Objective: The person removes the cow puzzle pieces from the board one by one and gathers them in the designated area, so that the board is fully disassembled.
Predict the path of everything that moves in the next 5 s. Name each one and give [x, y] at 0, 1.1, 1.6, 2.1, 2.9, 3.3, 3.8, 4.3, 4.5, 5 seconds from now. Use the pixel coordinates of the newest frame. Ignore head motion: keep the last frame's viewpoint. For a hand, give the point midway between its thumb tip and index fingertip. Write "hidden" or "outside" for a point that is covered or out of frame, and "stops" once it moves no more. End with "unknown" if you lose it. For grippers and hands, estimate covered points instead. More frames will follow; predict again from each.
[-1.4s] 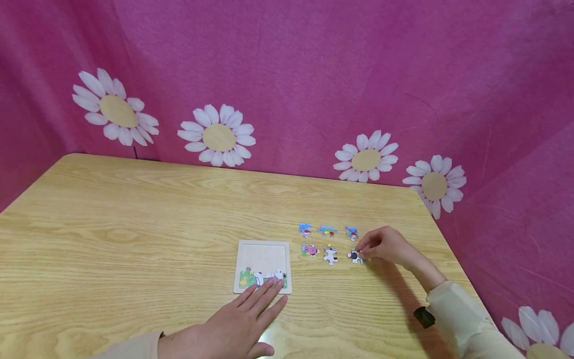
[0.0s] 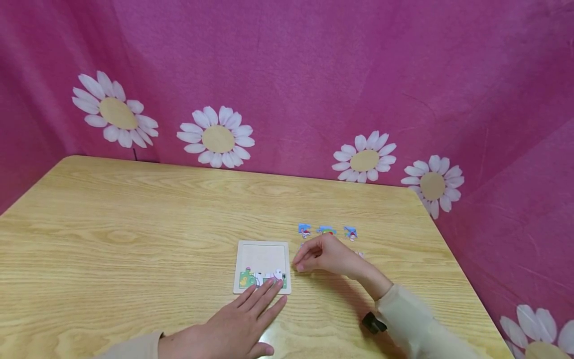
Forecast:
green and yellow corner puzzle piece: [246, 278] [246, 278] [246, 278] [267, 269] [308, 282] [308, 283] stops
right hand: [299, 262] [255, 262] [256, 267] [275, 258] [312, 270] [313, 271] [311, 267] [277, 267] [269, 268] [265, 270]

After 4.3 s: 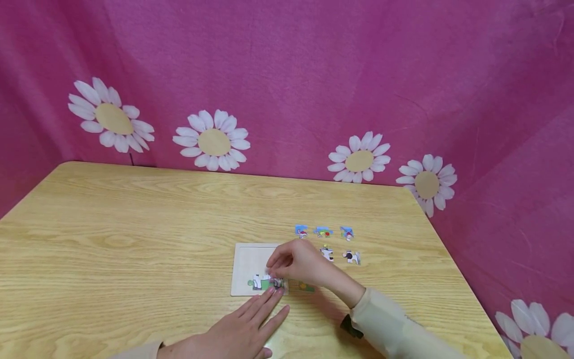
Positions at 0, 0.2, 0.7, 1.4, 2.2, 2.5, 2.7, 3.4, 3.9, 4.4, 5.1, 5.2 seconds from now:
cow legs and grass edge puzzle piece: [258, 282] [259, 282] [258, 282] [258, 282] [257, 283] [258, 281] [262, 279] [305, 276] [329, 282] [329, 284] stops
right hand: [274, 268] [266, 269] [263, 271] [262, 269] [264, 275] [265, 273] [268, 270] [309, 267] [330, 273] [329, 273] [311, 268] [302, 267]

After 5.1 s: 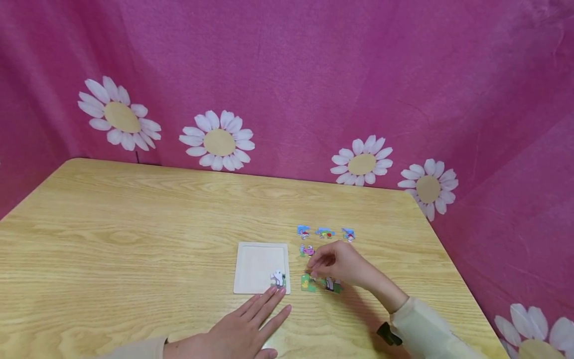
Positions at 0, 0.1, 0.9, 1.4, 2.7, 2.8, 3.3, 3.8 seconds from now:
white and green corner puzzle piece: [278, 279] [278, 279] [278, 279] [278, 278] [285, 277] [288, 279] [317, 284] [357, 283]
right hand: [313, 268] [305, 266] [281, 266] [281, 264] [287, 270] [291, 271] [318, 275] [352, 273]

